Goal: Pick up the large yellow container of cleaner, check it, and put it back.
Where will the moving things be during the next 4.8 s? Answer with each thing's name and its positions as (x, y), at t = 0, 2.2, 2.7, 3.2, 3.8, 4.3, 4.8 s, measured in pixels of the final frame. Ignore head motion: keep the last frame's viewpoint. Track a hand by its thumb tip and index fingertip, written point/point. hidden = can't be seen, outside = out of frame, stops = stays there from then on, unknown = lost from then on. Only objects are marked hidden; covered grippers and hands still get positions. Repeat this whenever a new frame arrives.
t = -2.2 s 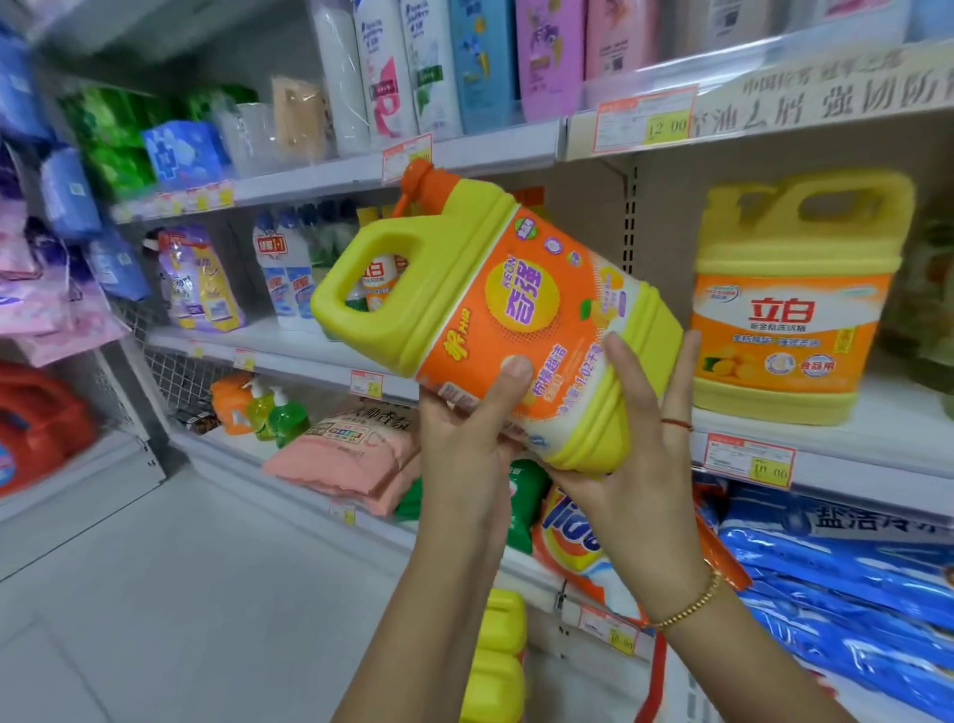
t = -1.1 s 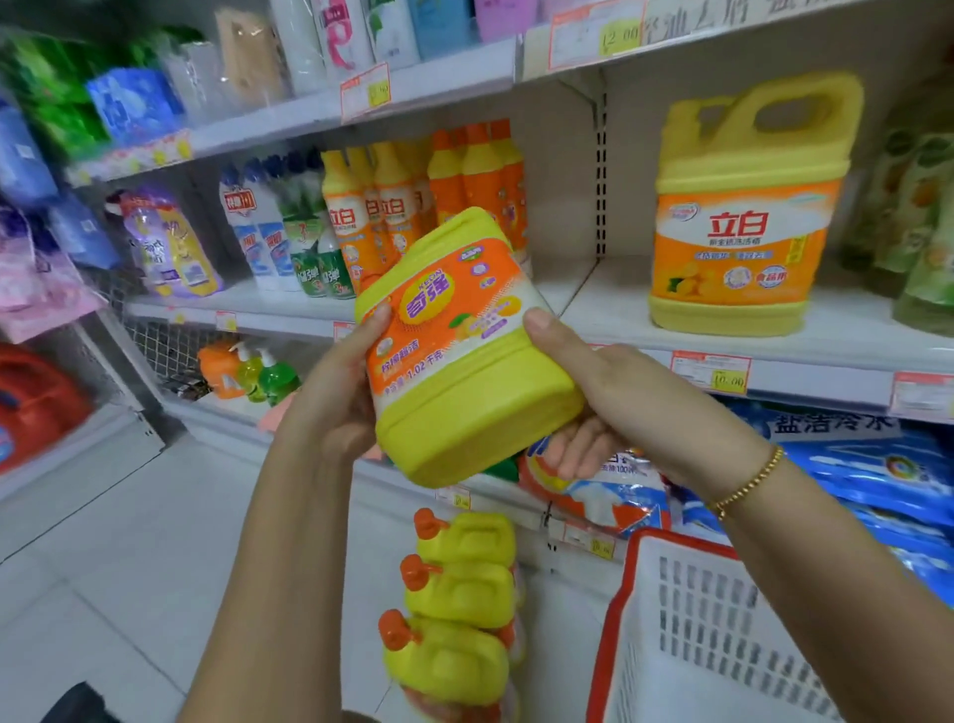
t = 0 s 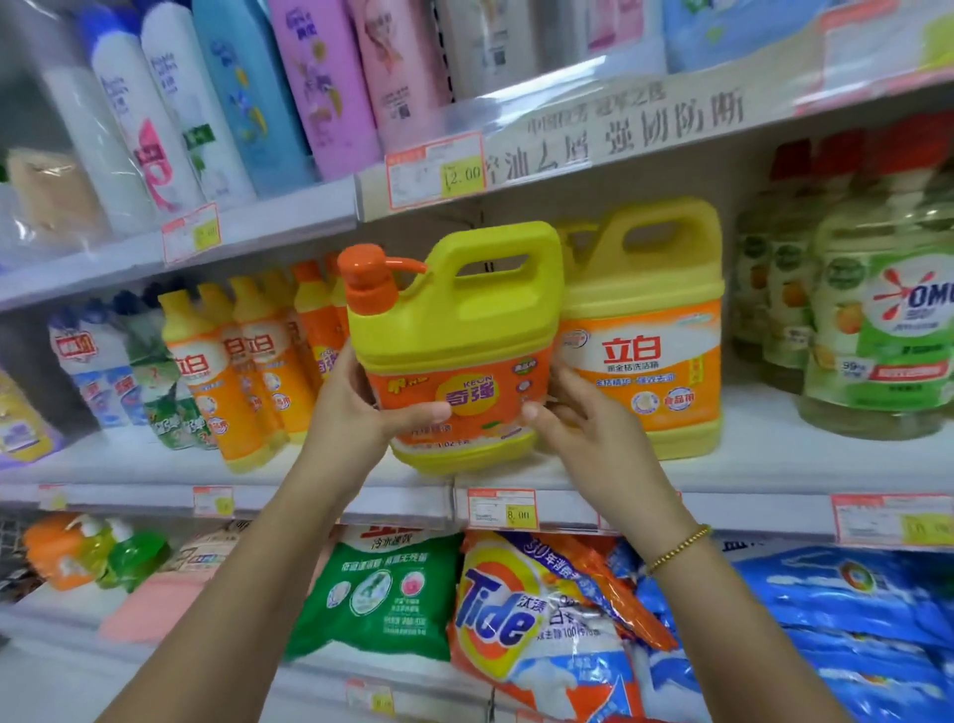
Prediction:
yellow detergent jug with orange pump: (459, 355) (496, 307) (503, 310) (503, 310) (503, 310) hidden hidden
yellow detergent jug with orange pump: outside outside outside outside (339, 631) (463, 349) (477, 345)
left hand: (458, 423)/(410, 337) (501, 343)/(499, 369) outside outside (345, 705)/(295, 588) (454, 414)/(401, 335) (467, 382)/(444, 340)
right hand: (521, 404)/(520, 348) (679, 423)/(709, 462) outside/(411, 721) outside (368, 560)/(369, 542) (568, 393)/(571, 358) (631, 437)/(676, 414)

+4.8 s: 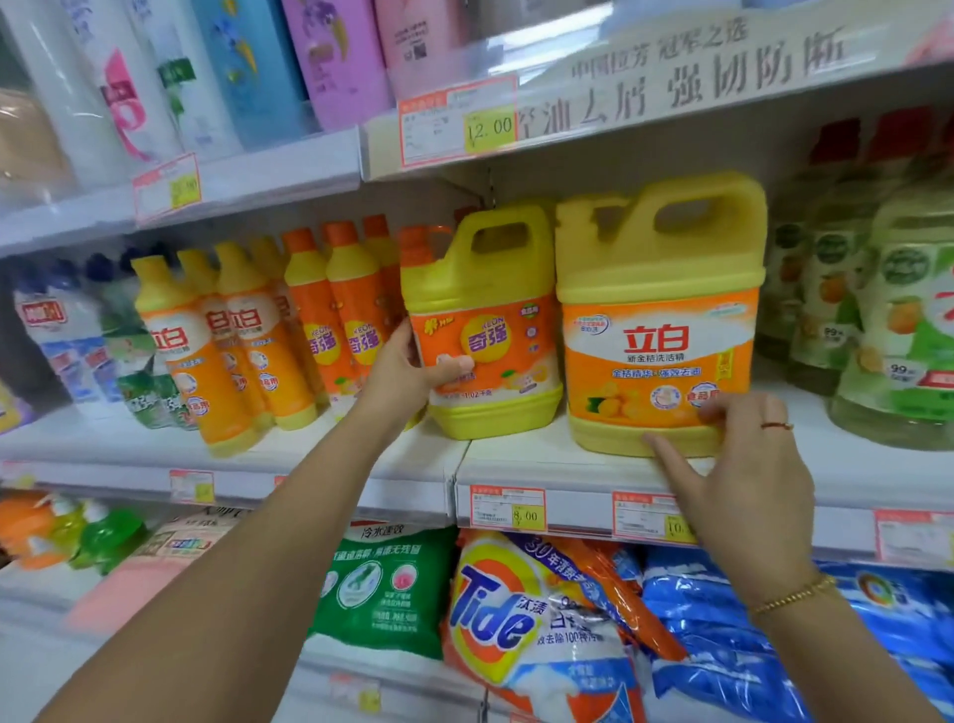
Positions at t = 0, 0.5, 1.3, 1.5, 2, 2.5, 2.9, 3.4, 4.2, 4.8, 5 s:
yellow detergent jug with orange pump: (486, 328) (502, 302) (498, 299) (498, 299) (498, 299) (498, 299) hidden hidden hidden hidden hidden
yellow detergent jug with orange pump: outside outside outside outside outside (344, 699) (439, 335) (474, 334) (493, 315) (472, 351) (472, 351)
left hand: (473, 368)/(449, 321) (514, 366)/(486, 333) (417, 444)/(406, 506) (334, 706)/outside outside outside/(298, 647) (430, 421)/(367, 330) (461, 380)/(427, 334) (505, 382)/(469, 336) (360, 583)/(336, 645) outside
right hand: (653, 436)/(704, 413) (646, 425)/(702, 415) (644, 464)/(634, 474) (443, 633)/(440, 600) outside (380, 637)/(409, 623) (522, 397)/(557, 286) (655, 443)/(657, 444) (653, 448)/(661, 433) (471, 642)/(497, 633) outside

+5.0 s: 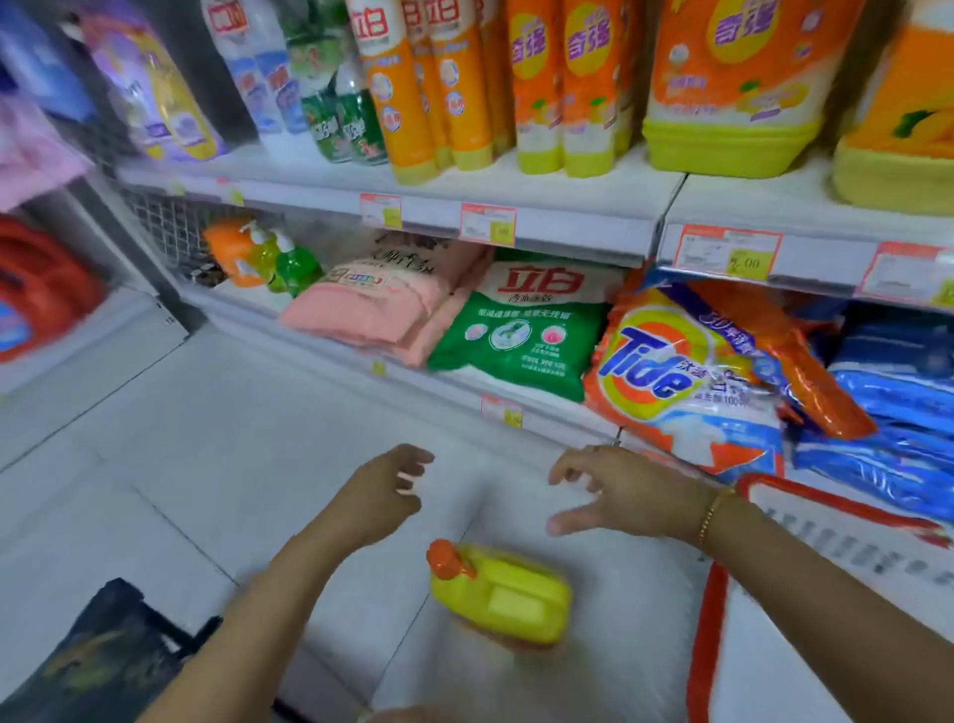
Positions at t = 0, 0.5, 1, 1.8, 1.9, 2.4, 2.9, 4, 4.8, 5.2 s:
yellow detergent jug with orange pump: (504, 599) (508, 597) (602, 370) (747, 29) (728, 40) (741, 38) (752, 29) stops
large yellow Liby detergent jug: (902, 97) (902, 97) (902, 97) (902, 97) (902, 97) outside outside (894, 3) outside outside
left hand: (419, 506)/(433, 471) (472, 615)/(466, 558) (553, 450)/(526, 366) (718, 57)/(675, 11) (688, 67)/(669, 24) (757, 65)/(712, 57) outside (843, 84)/(737, 79) outside outside
right hand: (545, 526)/(546, 487) (526, 567)/(559, 554) (650, 315)/(684, 314) outside outside outside outside outside outside (730, 238)/outside

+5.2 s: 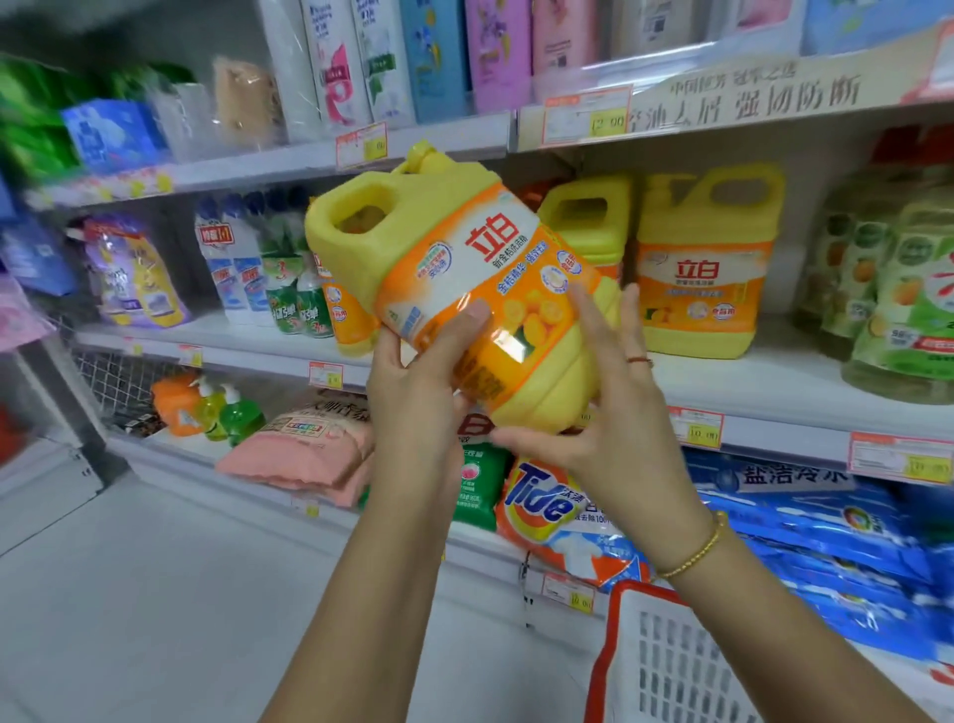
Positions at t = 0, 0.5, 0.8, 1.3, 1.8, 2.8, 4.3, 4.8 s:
large yellow Liby detergent jug: (474, 291) (547, 233) (489, 360) (458, 445) (460, 594) (494, 626) stops
large yellow Liby detergent jug: (705, 264) (705, 264) (705, 264) (705, 264) (705, 264) (705, 264) (747, 313) (620, 315)
left hand: (485, 315)/(440, 286) (461, 248)/(448, 228) (418, 296)/(424, 307) (386, 375)/(402, 390) (474, 588)/(440, 526) (474, 575)/(468, 575) (760, 365)/(729, 295) (681, 382)/(634, 328)
right hand: (491, 429)/(571, 276) (584, 394)/(593, 314) (604, 389)/(539, 399) (530, 426)/(510, 447) (501, 554)/(507, 491) (514, 575)/(504, 564) (813, 374)/(867, 326) (753, 368)/(788, 277)

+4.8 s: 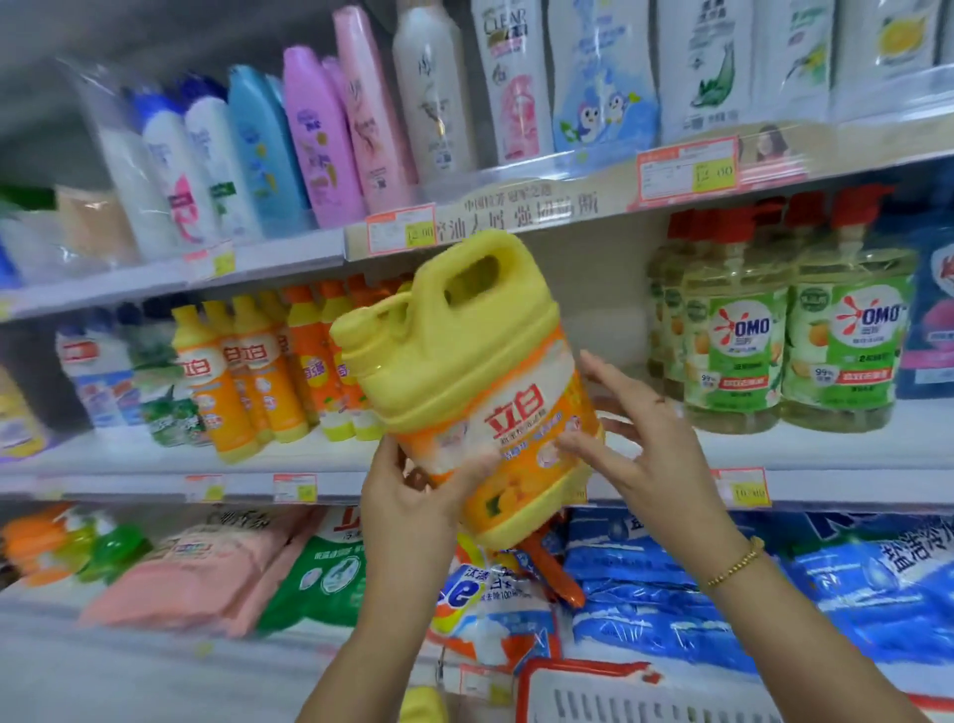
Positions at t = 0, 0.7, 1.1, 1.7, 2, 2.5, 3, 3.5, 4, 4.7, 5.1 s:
large yellow Liby detergent jug: (477, 391) (340, 366) (335, 383) (303, 376) (315, 398) (295, 483) (460, 382) (581, 348) (576, 344) (544, 341) (544, 339)
left hand: (500, 459)/(455, 413) (275, 390)/(324, 353) (265, 478)/(294, 408) (260, 420)/(282, 378) (243, 431)/(267, 409) (210, 454)/(259, 469) (410, 400)/(425, 369) (526, 363)/(529, 337) (536, 440)/(531, 415) (516, 462)/(519, 449) (509, 463)/(517, 448)
right hand: (555, 438)/(576, 352) (398, 497)/(443, 375) (430, 452)/(427, 401) (364, 510)/(392, 383) (386, 525)/(391, 446) (326, 477)/(326, 518) (484, 487)/(510, 410) (587, 428)/(633, 360) (589, 401)/(608, 356) (557, 394)/(581, 350) (557, 388)/(584, 347)

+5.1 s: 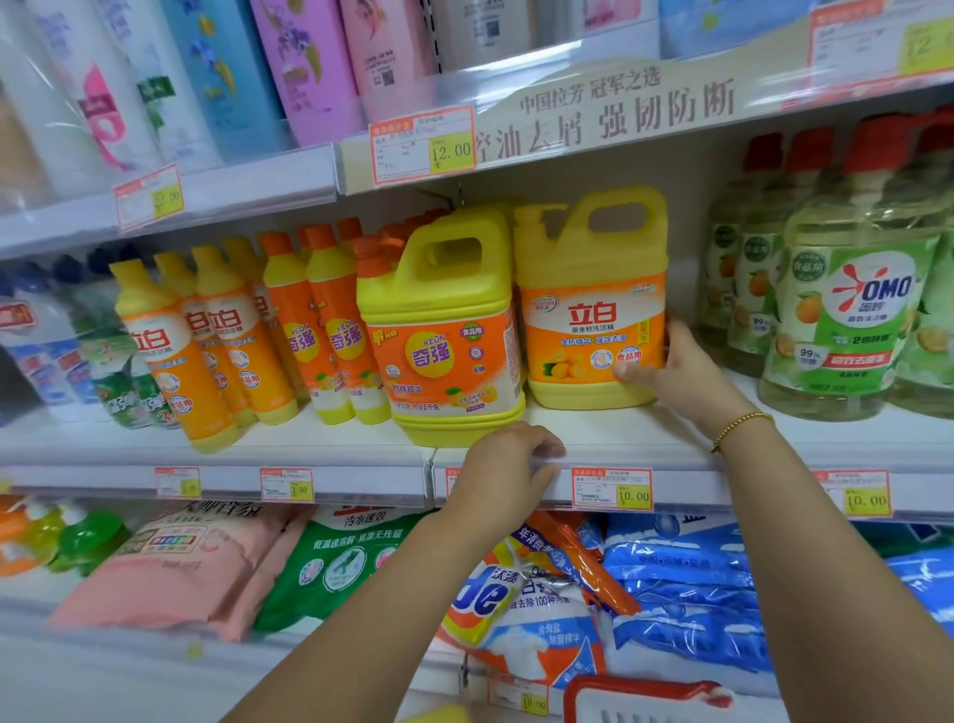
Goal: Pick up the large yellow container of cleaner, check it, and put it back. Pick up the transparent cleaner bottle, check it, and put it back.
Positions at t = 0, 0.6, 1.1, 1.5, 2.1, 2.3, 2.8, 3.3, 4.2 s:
large yellow Liby detergent jug: (440, 716) (440, 716) outside (404, 719) (639, 315) (690, 318) (649, 327) (620, 327) (708, 318)
transparent OMO bottle with red pump: (847, 283) (847, 283) (847, 283) (847, 283) (847, 283) (847, 283) (847, 283) (847, 283) (821, 286)
left hand: (552, 459)/(560, 439) (417, 650)/(409, 641) outside outside (620, 462)/(559, 367) (644, 424)/(606, 352) (607, 400)/(564, 333) (542, 428)/(530, 379) (903, 335)/(814, 292)
right hand: (609, 364)/(639, 311) (531, 435)/(556, 431) outside/(424, 702) (406, 655)/(409, 604) (677, 439)/(714, 310) (716, 418)/(762, 306) (677, 385)/(712, 311) (625, 391)/(694, 320) outside

